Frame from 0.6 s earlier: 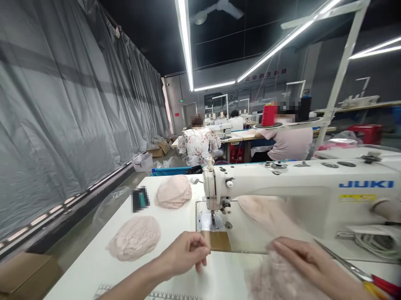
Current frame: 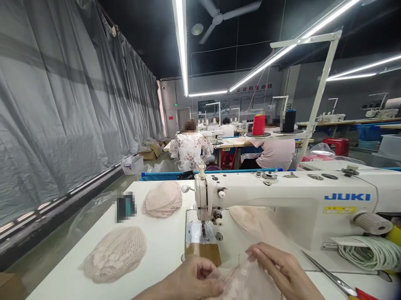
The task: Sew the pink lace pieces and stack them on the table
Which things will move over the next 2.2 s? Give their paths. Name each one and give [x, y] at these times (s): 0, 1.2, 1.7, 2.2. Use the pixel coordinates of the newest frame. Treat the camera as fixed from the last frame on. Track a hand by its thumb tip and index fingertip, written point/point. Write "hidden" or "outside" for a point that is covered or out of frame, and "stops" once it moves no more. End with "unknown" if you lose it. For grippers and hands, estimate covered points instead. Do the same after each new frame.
pink lace piece with sheer mesh: [244, 283] [309, 281] stops
pink lace piece with sheer mesh: hidden [228, 289] [203, 252] outside
left hand: [227, 288]/[219, 291] outside/[229, 264] [181, 256]/[192, 239] outside
right hand: [251, 248]/[251, 263] outside/[224, 263] unknown

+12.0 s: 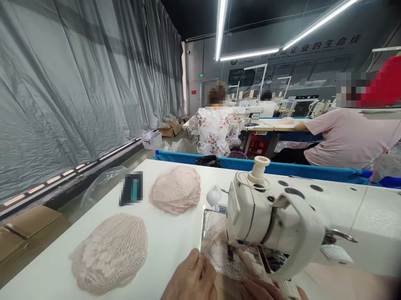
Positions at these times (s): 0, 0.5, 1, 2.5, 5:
pink lace piece with sheer mesh: [224, 246] [221, 226] [177, 274] hidden hidden
left hand: [210, 269]/[213, 268] [207, 227]/[209, 230] outside unknown

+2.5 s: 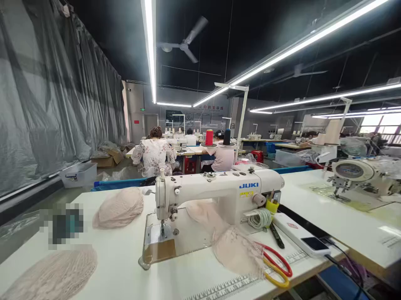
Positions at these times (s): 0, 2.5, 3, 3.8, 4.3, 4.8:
pink lace piece with sheer mesh: [238, 251] outside outside outside outside outside

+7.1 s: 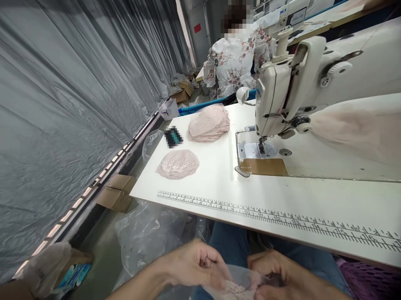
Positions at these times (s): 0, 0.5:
pink lace piece with sheer mesh: [236, 285] [244, 292]
left hand: [231, 292]/[234, 284] outside/[239, 295]

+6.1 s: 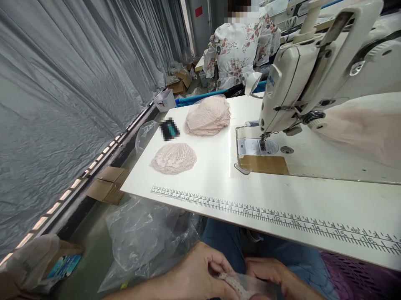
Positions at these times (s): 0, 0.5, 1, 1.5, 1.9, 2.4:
pink lace piece with sheer mesh: [244, 288] [246, 286] [248, 288] [246, 292] [243, 296] [237, 296]
left hand: outside/[237, 285] [243, 291]/[234, 285] outside/[247, 293] [243, 299]/[240, 290] [235, 290]/[233, 287] [227, 285]/[225, 285]

